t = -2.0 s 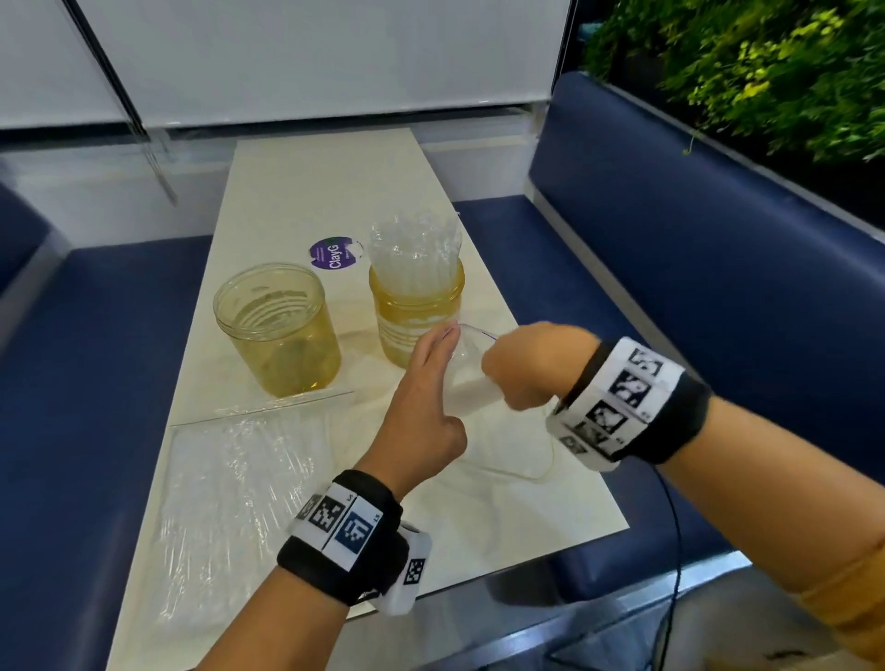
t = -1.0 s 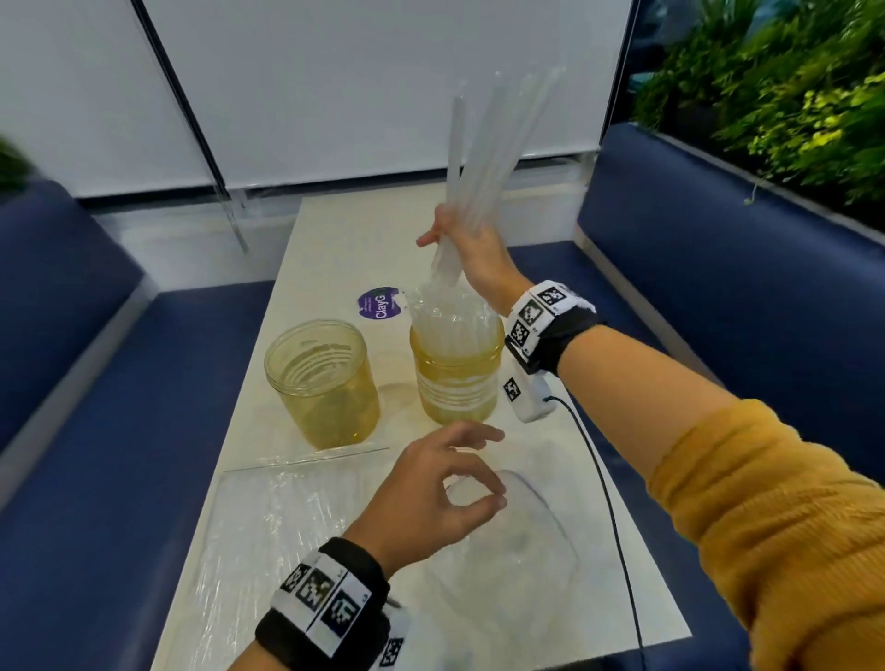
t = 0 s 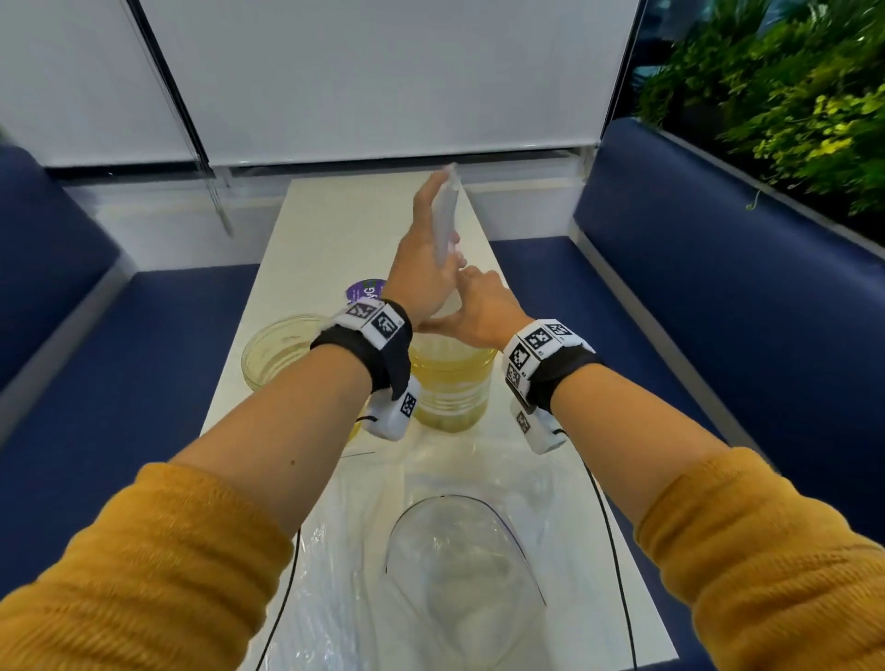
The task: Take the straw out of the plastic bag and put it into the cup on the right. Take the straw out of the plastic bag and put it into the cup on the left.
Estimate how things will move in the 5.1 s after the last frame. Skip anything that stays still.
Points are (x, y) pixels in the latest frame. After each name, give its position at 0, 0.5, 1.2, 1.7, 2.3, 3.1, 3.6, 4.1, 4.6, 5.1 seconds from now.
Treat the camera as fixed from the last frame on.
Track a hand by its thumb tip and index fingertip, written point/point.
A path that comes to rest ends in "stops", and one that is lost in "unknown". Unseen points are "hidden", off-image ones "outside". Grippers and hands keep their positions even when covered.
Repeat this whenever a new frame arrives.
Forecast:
clear zip plastic bag: (321, 581) (321, 581) (321, 581) (321, 581) (321, 581) (321, 581) (321, 581) (290, 576) (256, 597) (183, 527)
bunch of wide wrapped straws: (445, 242) (446, 267) (418, 290) hidden hidden hidden hidden hidden hidden hidden
left hand: (454, 255)/(441, 181) (472, 276)/(440, 236) (427, 289)/(409, 230) (435, 297)/(438, 270) (423, 338)/(421, 286) (441, 307)/(437, 277) (288, 374)/(304, 388) (218, 602)/(189, 555) (131, 572)/(121, 551) (105, 481)/(122, 484)
right hand: (408, 323)/(447, 277) (439, 208)/(443, 160) (426, 282)/(419, 257) (452, 286)/(450, 285) (439, 359)/(459, 274) (454, 293)/(454, 270) (282, 357)/(309, 344) (285, 495)/(276, 462) (252, 461)/(267, 462) (118, 486)/(126, 475)

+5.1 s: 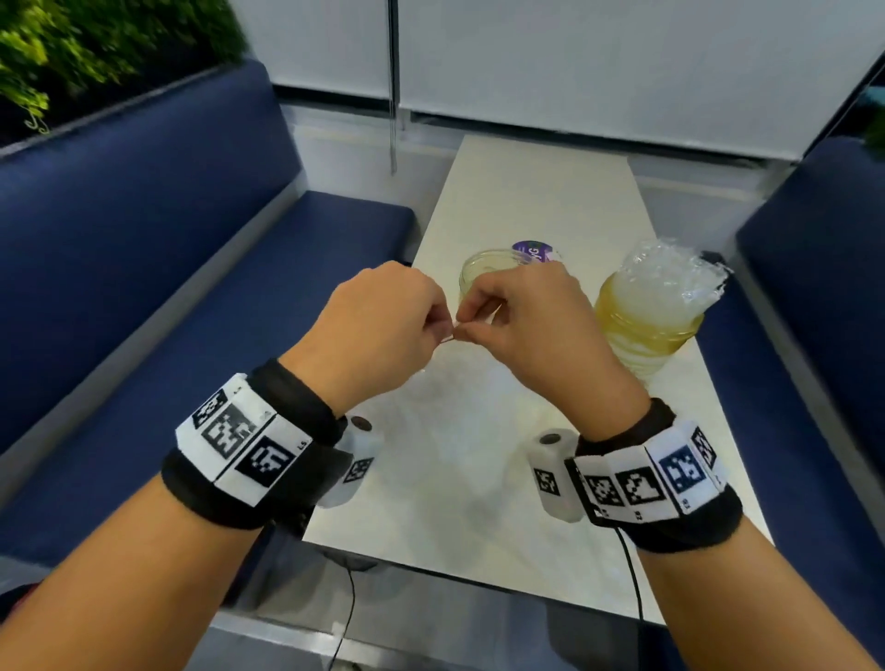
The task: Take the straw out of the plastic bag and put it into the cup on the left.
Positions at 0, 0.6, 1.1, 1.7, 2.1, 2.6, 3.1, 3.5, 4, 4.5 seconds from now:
clear zip plastic bag: (436, 380) (449, 406) (443, 396) (476, 414) (491, 434) (488, 442) (493, 434) (484, 406) (455, 376) (472, 366)
bunch of thin wrapped straws: hidden hidden hidden hidden hidden (498, 402) (498, 278) (580, 174) (525, 225) (495, 265)
left hand: (450, 315)/(447, 324) (492, 368)/(475, 381) (391, 331)/(423, 337) (443, 384)/(489, 324) (480, 402)/(521, 337) (530, 448)/(521, 354) (494, 326)/(510, 333) (510, 385)/(490, 341) (406, 327)/(428, 270) (431, 310)/(450, 259)
right hand: (452, 324)/(457, 318) (494, 371)/(502, 376) (474, 437)/(496, 439) (516, 389)/(545, 409) (480, 427)/(514, 422) (517, 405)/(523, 391) (449, 317)/(460, 287) (562, 100)/(545, 138) (513, 191)/(508, 199) (510, 188)/(529, 172)

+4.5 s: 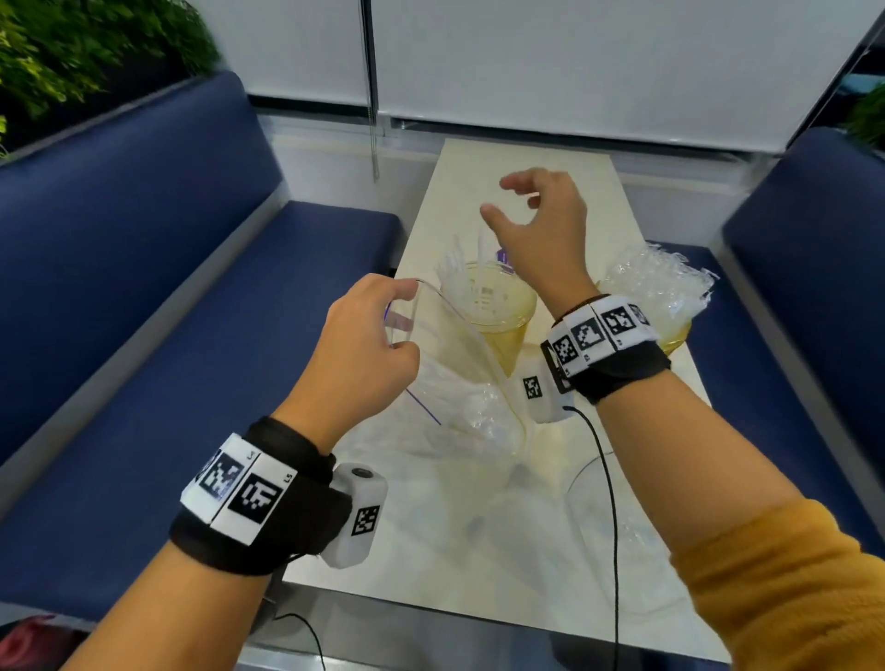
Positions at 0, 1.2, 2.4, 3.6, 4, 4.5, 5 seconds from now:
clear zip plastic bag: (454, 387) (471, 448) (464, 427) (459, 407) (458, 427) (460, 443) (454, 467)
bunch of thin wrapped straws: hidden (457, 407) (583, 126) hidden hidden hidden hidden
bunch of thin wrapped straws: hidden hidden hidden hidden hidden (457, 410) (427, 292)
left hand: (402, 339)/(420, 283) (492, 451)/(468, 349) (433, 394)/(436, 327) (426, 380)/(448, 310) (430, 399)/(449, 333) (490, 457)/(467, 356) (427, 346)/(440, 353)
right hand: (482, 204)/(501, 185) (495, 407)/(489, 399) (579, 48)/(570, 80) (451, 420)/(459, 419) (482, 440)/(472, 416) (500, 410)/(492, 392) (365, 345)/(398, 310)

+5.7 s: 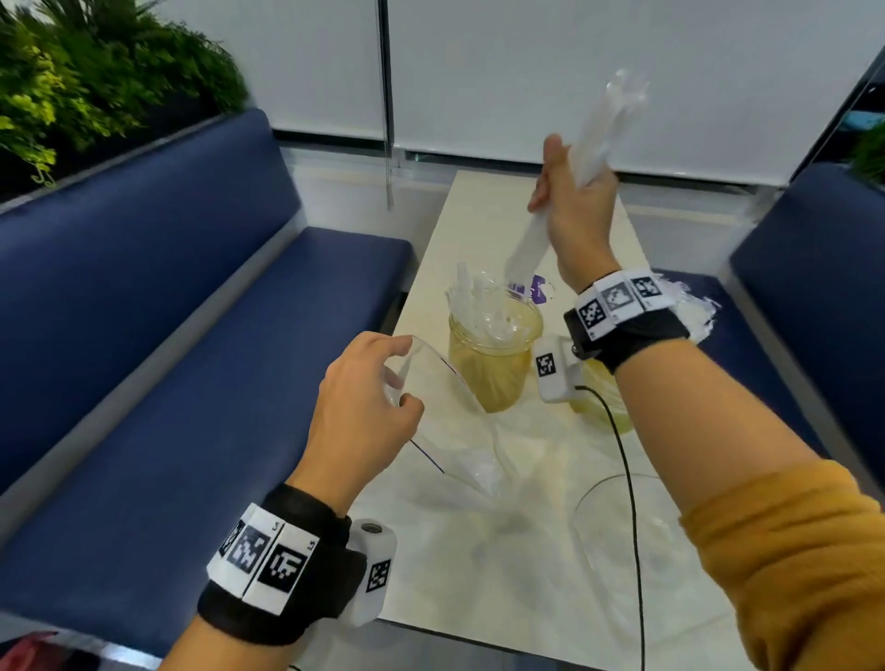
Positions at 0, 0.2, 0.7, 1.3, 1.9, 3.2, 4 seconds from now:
clear zip plastic bag: (445, 436) (438, 420) (443, 414) (468, 428) (461, 422) (449, 484) (411, 414)
bunch of thin wrapped straws: (574, 180) (525, 253) hidden hidden hidden hidden hidden
bunch of thin wrapped straws: hidden hidden hidden hidden hidden (445, 272) (504, 264)
left hand: (416, 393)/(417, 339) (396, 382)/(397, 330) (406, 366)/(408, 318) (423, 379)/(439, 317) (424, 407)/(443, 336) (477, 384)/(432, 367) (369, 368)/(368, 317)
right hand: (551, 137)/(546, 182) (504, 226)/(498, 251) (487, 256)/(494, 217) (457, 370)/(459, 396) (468, 439)/(471, 429) (406, 259)/(405, 300) (473, 260)/(490, 262)

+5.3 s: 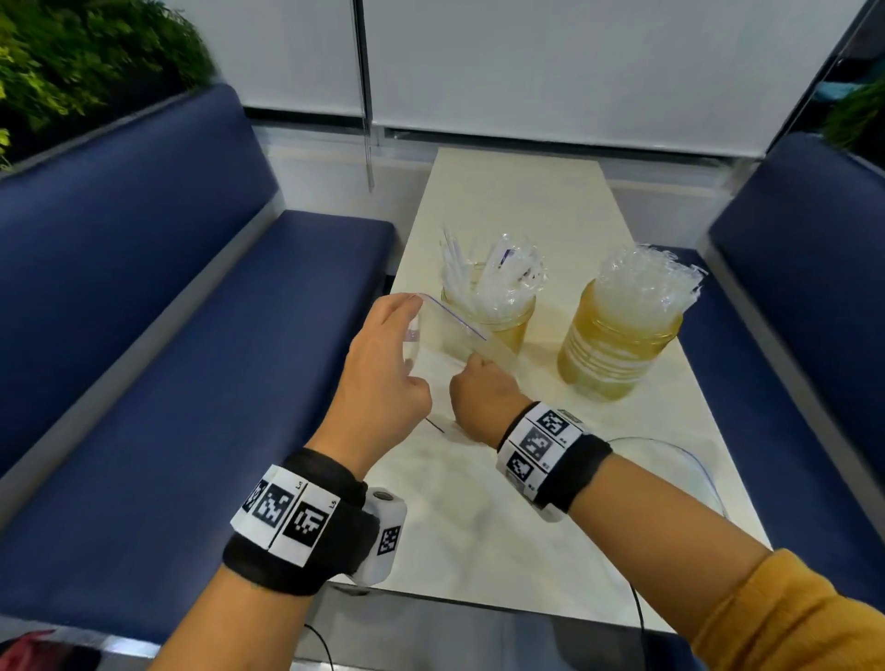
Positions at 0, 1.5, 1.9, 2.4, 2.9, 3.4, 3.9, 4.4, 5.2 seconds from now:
clear zip plastic bag: (442, 380) (437, 422) (424, 381) (415, 354) (437, 370) (443, 382) (441, 400) (397, 372) (416, 370)
bunch of thin wrapped straws: hidden (417, 260) (552, 102) (498, 248) hidden hidden hidden hidden hidden
bunch of thin wrapped straws: hidden hidden hidden hidden hidden hidden hidden (466, 154) (505, 230)
left hand: (413, 380)/(434, 302) (420, 311)/(411, 298) (398, 342)/(389, 287) (375, 326)/(372, 269) (408, 356)/(414, 280) (411, 391)/(437, 309) (419, 410)/(445, 330) (372, 364)/(361, 308) (376, 360)/(364, 299)
right hand: (467, 404)/(467, 394) (373, 250)/(374, 283) (538, 55)/(528, 89) (467, 211)/(506, 160) (492, 221)/(499, 252) (428, 431)/(461, 402) (471, 410)/(478, 417) (495, 266)/(528, 263) (471, 213)/(490, 203)

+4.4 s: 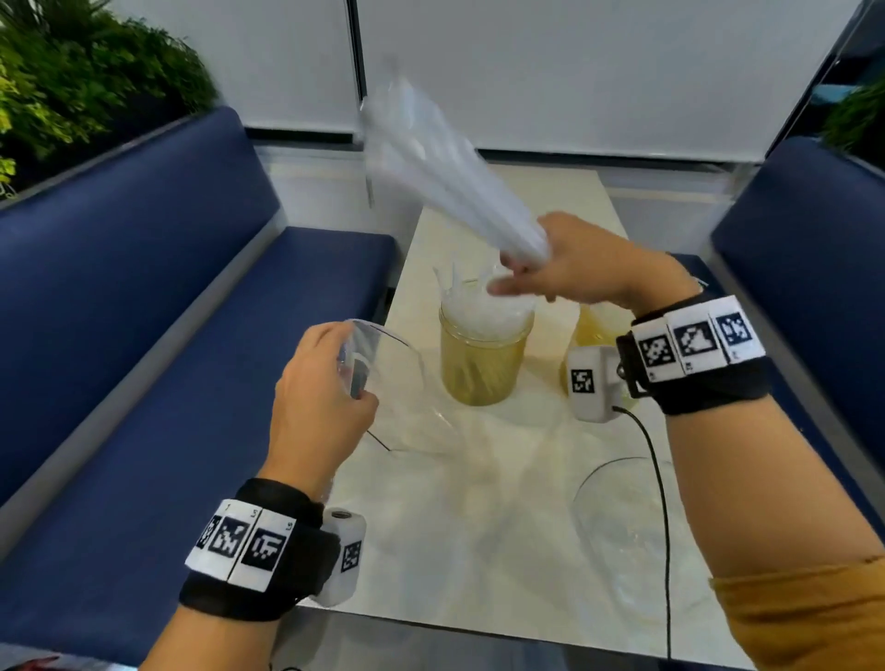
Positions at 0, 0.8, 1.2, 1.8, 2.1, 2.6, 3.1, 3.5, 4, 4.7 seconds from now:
clear zip plastic bag: (394, 394) (413, 392) (424, 381) (432, 377) (429, 377) (426, 380) (425, 383) (430, 384) (431, 400) (485, 411)
bunch of thin wrapped straws: (456, 177) (501, 247) (499, 253) (485, 285) hidden hidden hidden hidden hidden hidden
left hand: (368, 387)/(356, 330) (372, 383)/(359, 322) (388, 371)/(371, 309) (390, 370)/(381, 307) (390, 367)/(381, 308) (384, 365)/(375, 308) (379, 364)/(370, 310) (381, 365)/(383, 307) (385, 392)/(400, 317) (458, 419)/(454, 335)
right hand: (489, 288)/(522, 284) (466, 231)/(485, 221) (458, 232)/(476, 230) (469, 240)/(473, 263) (447, 278)/(477, 278) (468, 309)/(471, 273) (484, 289)/(492, 255) (463, 295)/(477, 269) (462, 260)/(477, 249) (678, 529)/(655, 425)

